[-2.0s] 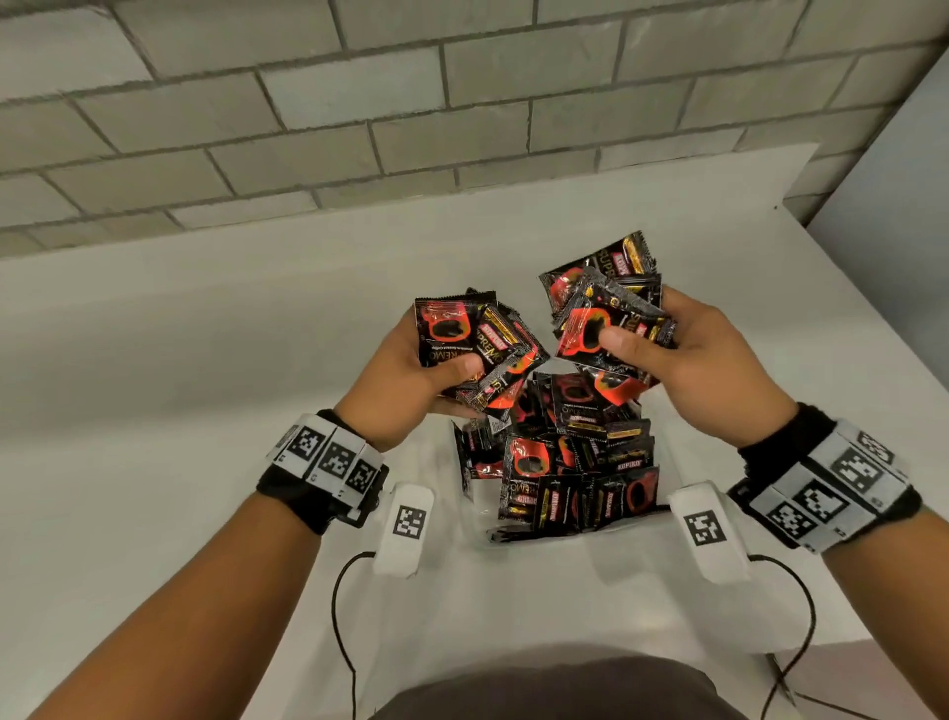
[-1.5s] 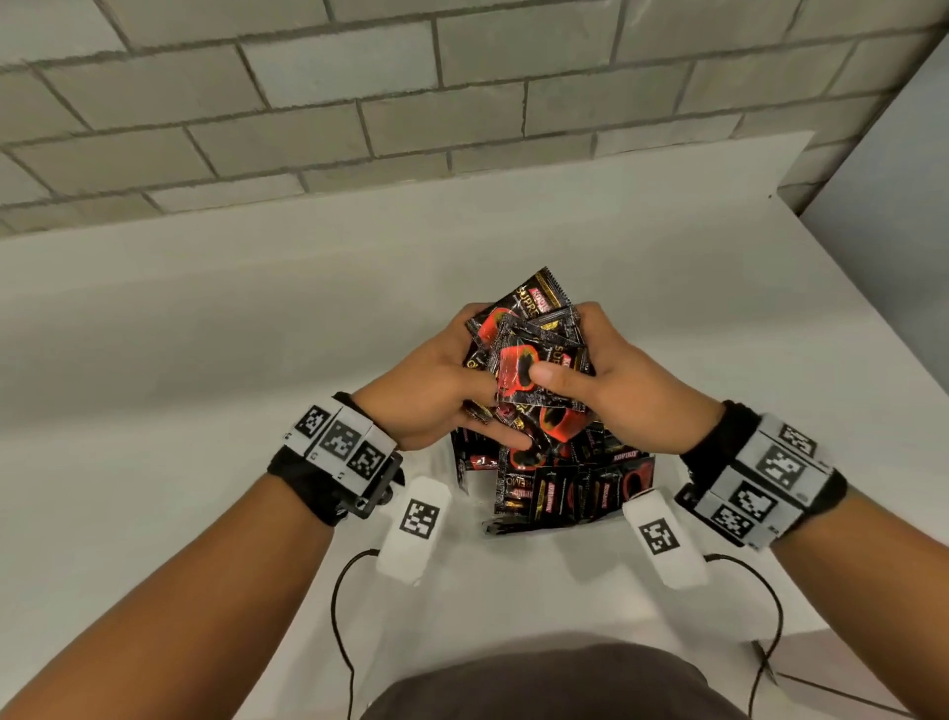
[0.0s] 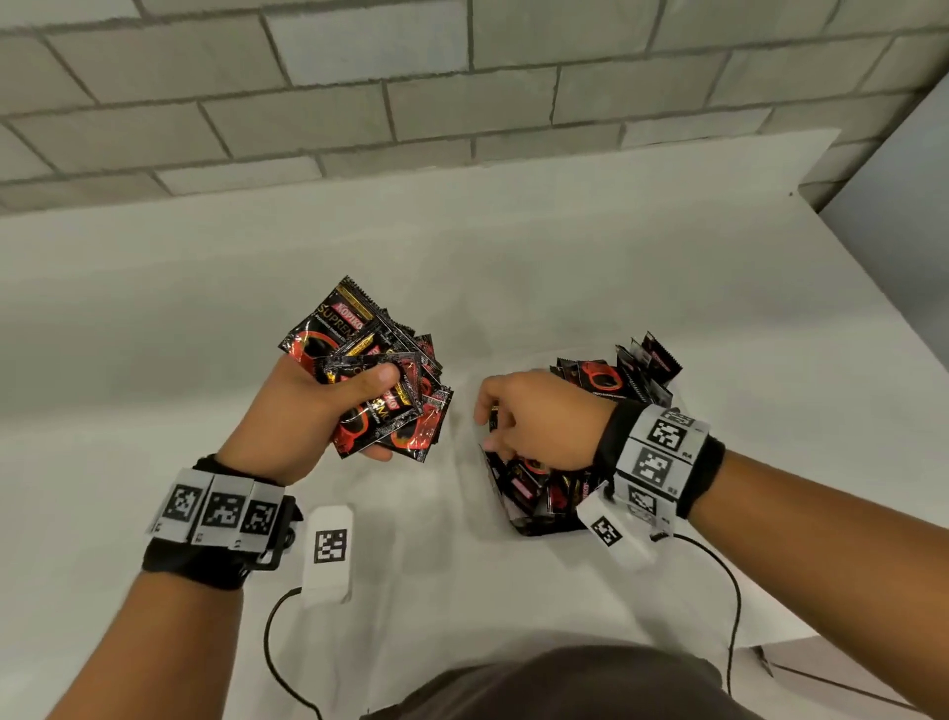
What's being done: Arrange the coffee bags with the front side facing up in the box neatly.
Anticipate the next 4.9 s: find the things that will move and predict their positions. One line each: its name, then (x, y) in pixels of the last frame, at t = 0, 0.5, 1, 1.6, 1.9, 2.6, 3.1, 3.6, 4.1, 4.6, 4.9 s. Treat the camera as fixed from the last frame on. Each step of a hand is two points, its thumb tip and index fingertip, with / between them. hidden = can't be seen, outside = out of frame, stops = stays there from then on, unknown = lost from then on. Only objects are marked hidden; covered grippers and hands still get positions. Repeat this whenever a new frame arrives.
bunch of black and red coffee bags: (371, 374) (378, 390) (396, 385) (409, 387) (381, 387) (372, 400) (376, 406) (410, 400) (434, 405) (429, 395) (453, 384)
small handful of coffee bags: hidden hidden (520, 414) (626, 407) hidden hidden hidden hidden hidden hidden hidden
black and red coffee bag: hidden hidden (501, 493) (501, 493) (501, 493) (502, 369) (499, 381) (496, 378) (516, 371) (510, 376) (520, 377)
left hand: (390, 371)/(390, 342) (402, 390)/(402, 360) (419, 383)/(420, 355) (433, 387)/(431, 361) (402, 387)/(399, 356) (394, 398)/(394, 372) (399, 405)/(399, 378) (434, 401)/(431, 371) (459, 406)/(460, 383) (452, 394)/(452, 371) (477, 385)/(476, 363)
right hand: (484, 445)/(484, 422) (531, 488)/(505, 411) (509, 423)/(509, 385) (614, 419)/(621, 367) (513, 492)/(460, 472) (521, 369)/(491, 338) (511, 366)/(510, 355) (500, 356)/(506, 349) (536, 352)/(537, 344) (523, 353)/(526, 347) (521, 364)/(525, 335)

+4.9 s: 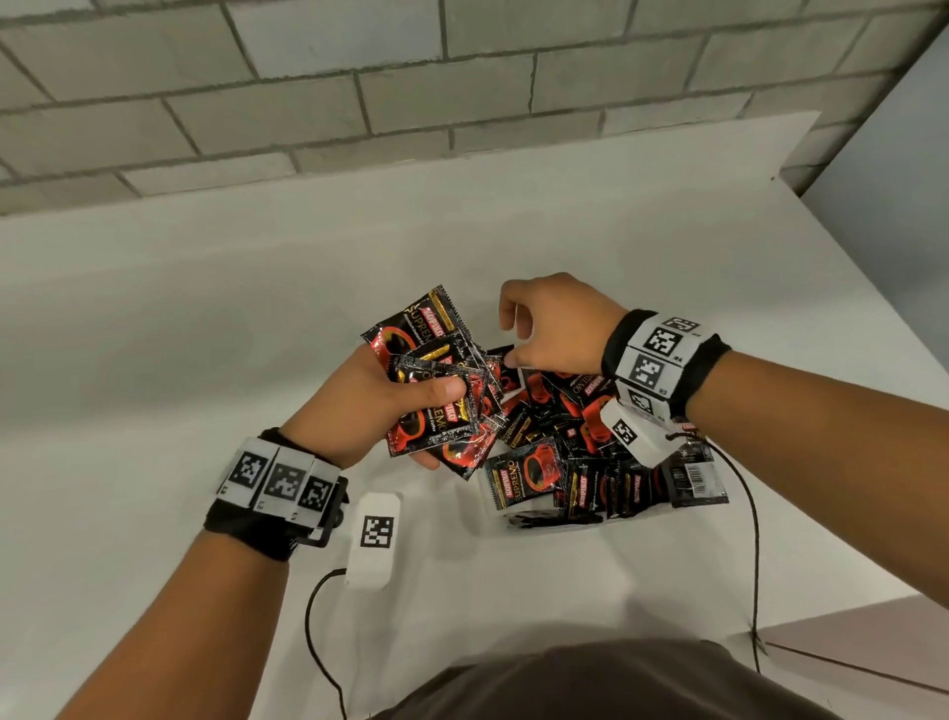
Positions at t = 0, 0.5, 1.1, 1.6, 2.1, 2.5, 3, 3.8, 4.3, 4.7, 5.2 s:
bunch of black and red coffee bags: (436, 383) (494, 389) (457, 385) (388, 369) (402, 379) (417, 381) (436, 382) (453, 325) (409, 306) (407, 349) (433, 362)
black and red coffee bag: hidden (518, 412) (539, 362) (493, 372) (490, 377) (494, 376) (503, 375) (498, 375) (494, 375) hidden hidden
black and red coffee bag: hidden hidden hidden hidden hidden hidden hidden (509, 331) (536, 323) (499, 358) (491, 374)
black and red coffee bag: hidden hidden hidden hidden hidden hidden hidden (437, 272) (403, 256) (414, 310) (441, 328)
left hand: (460, 383)/(459, 360) (520, 380)/(524, 361) (474, 376)/(481, 361) (405, 363)/(413, 349) (421, 371)/(423, 356) (431, 377)/(440, 357) (454, 377)/(459, 354) (486, 348)/(479, 300) (430, 345)/(437, 288) (407, 374)/(416, 322) (432, 388)/(439, 333)
right hand: (506, 359)/(510, 330) (510, 433)/(534, 363) (560, 348)/(569, 328) (510, 352)/(510, 348) (505, 365)/(507, 354) (502, 351)/(501, 346) (496, 371)/(491, 349) (504, 350)/(528, 335) (542, 335)/(540, 333) (513, 352)/(501, 349) (505, 364)/(511, 359)

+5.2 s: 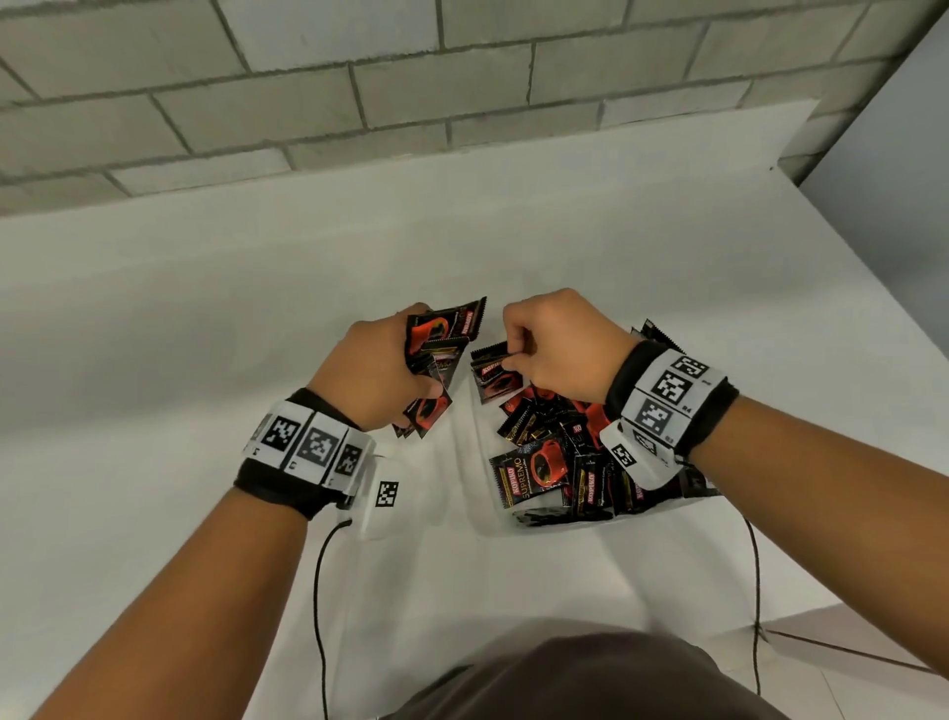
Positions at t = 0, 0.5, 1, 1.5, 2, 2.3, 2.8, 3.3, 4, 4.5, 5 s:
bunch of black and red coffee bags: (437, 361) (426, 357) (410, 374) (420, 378) (434, 380) (429, 380) (436, 394) (413, 379) (412, 378) (418, 352) (431, 332)
black and red coffee bag: (445, 325) (433, 317) (470, 308) (493, 383) (500, 380) hidden hidden hidden hidden hidden hidden
black and red coffee bag: hidden hidden hidden hidden hidden hidden hidden hidden hidden (425, 337) (492, 345)
left hand: (437, 386)/(442, 331) (431, 385)/(437, 328) (421, 395)/(429, 335) (431, 398)/(440, 343) (447, 403)/(455, 348) (441, 404)/(447, 348) (429, 423)/(470, 364) (415, 406)/(440, 343) (415, 405)/(438, 344) (434, 374)/(439, 307) (447, 334)/(442, 297)
right hand: (510, 361)/(516, 355) (496, 369)/(504, 327) (501, 300)/(501, 288) (500, 372)/(498, 364) (504, 384)/(510, 334) (499, 399)/(518, 394) (519, 421)/(527, 408) (477, 403)/(489, 327) (483, 378)/(491, 351) (513, 350)/(511, 337) (499, 365)/(495, 325)

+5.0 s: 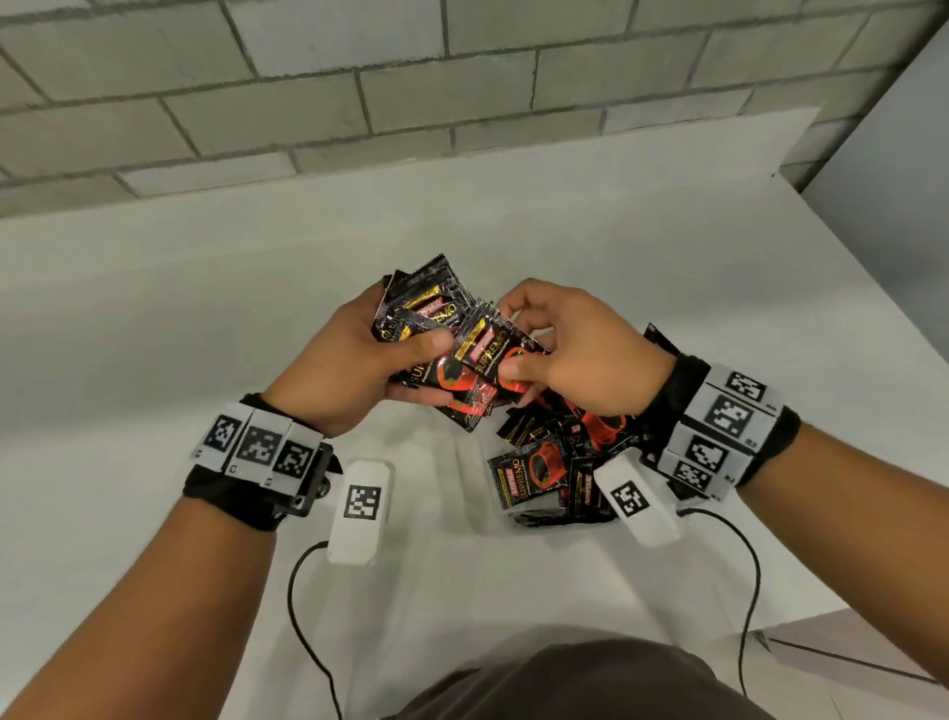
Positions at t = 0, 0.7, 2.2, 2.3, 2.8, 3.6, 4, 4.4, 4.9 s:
bunch of black and red coffee bags: (433, 334) (374, 333) (398, 348) (402, 332) (421, 332) (439, 341) (442, 341) (446, 343) (443, 351)
black and red coffee bag: (494, 347) (504, 387) (497, 390) hidden hidden hidden hidden hidden hidden
small stack of black and red coffee bags: hidden hidden hidden hidden hidden (461, 328) (478, 337) (477, 336) (491, 324)
left hand: (449, 336)/(445, 299) (383, 325)/(372, 293) (417, 349)/(407, 307) (419, 332)/(408, 290) (417, 301)/(426, 289) (443, 333)/(444, 291) (449, 323)/(453, 292) (443, 316)/(455, 293) (427, 295)/(442, 296)
right hand: (500, 368)/(497, 328) (511, 385)/(504, 374) (481, 347)/(492, 313) (451, 343)/(470, 321) (468, 346)/(467, 311) (474, 337)/(486, 292) (494, 346)/(492, 290) (496, 349)/(474, 280) (510, 325)/(502, 304)

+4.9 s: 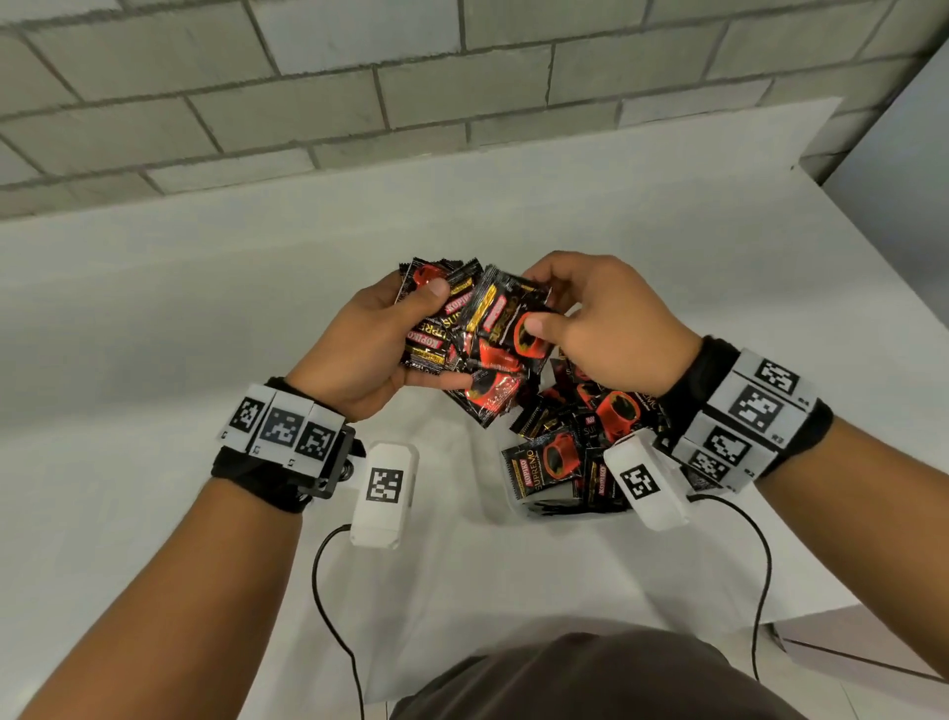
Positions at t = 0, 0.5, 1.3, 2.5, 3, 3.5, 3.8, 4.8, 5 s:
bunch of black and red coffee bags: (460, 341) (475, 358) (482, 354) (456, 346) (412, 344) (415, 360) (416, 363) (423, 374) (426, 377)
small stack of black and red coffee bags: (507, 315) (518, 291) (511, 320) (511, 368) (518, 375) (511, 386) stops
left hand: (445, 286)/(459, 288) (475, 321)/(482, 298) (484, 329)/(489, 296) (454, 316)/(460, 291) (415, 319)/(413, 295) (418, 338)/(415, 313) (421, 339)/(420, 314) (429, 352)/(426, 329) (434, 354)/(429, 333)
right hand: (526, 315)/(518, 296) (535, 289)/(509, 253) (508, 319)/(509, 263) (515, 355)/(502, 314) (532, 370)/(517, 356) (517, 394)/(510, 362) (496, 398)/(492, 373) (521, 386)/(500, 370) (519, 391)/(510, 365)

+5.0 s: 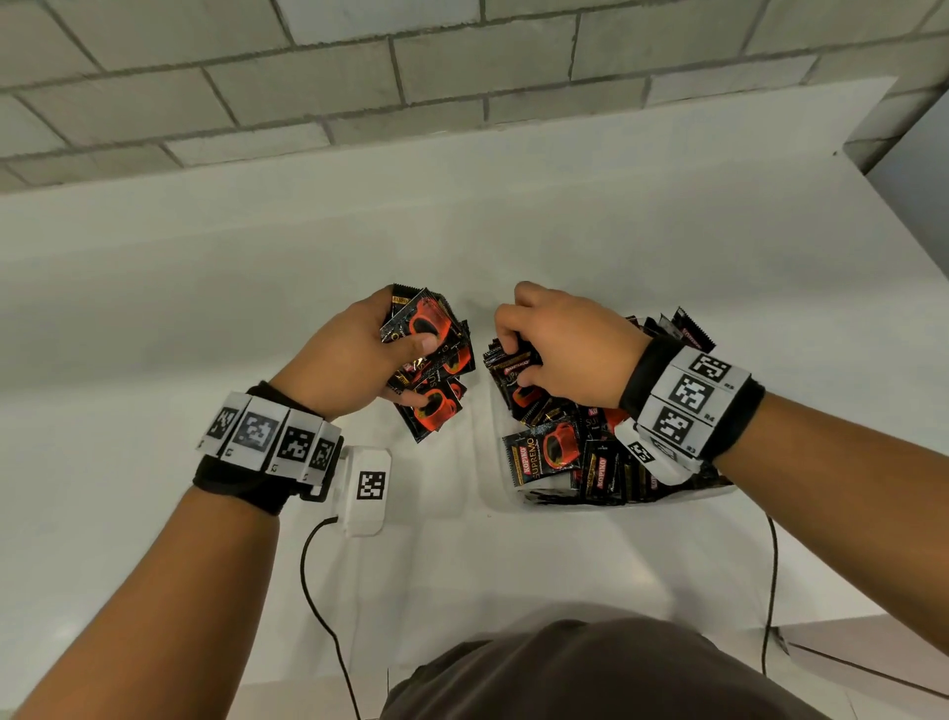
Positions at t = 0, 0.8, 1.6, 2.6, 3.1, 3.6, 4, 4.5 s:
bunch of black and red coffee bags: (427, 359) (428, 368) (444, 468) (455, 460) stops
left hand: (435, 336)/(432, 314) (435, 346)/(431, 323) (451, 450)/(522, 415) (462, 436)/(530, 373) (461, 441)/(520, 376) stops
right hand: (521, 378)/(512, 351) (504, 380)/(522, 354) (570, 429)/(513, 417) (576, 409)/(549, 413) (566, 395)/(544, 392) (567, 399)/(562, 412) (539, 380)/(545, 311) (538, 371)/(520, 321)

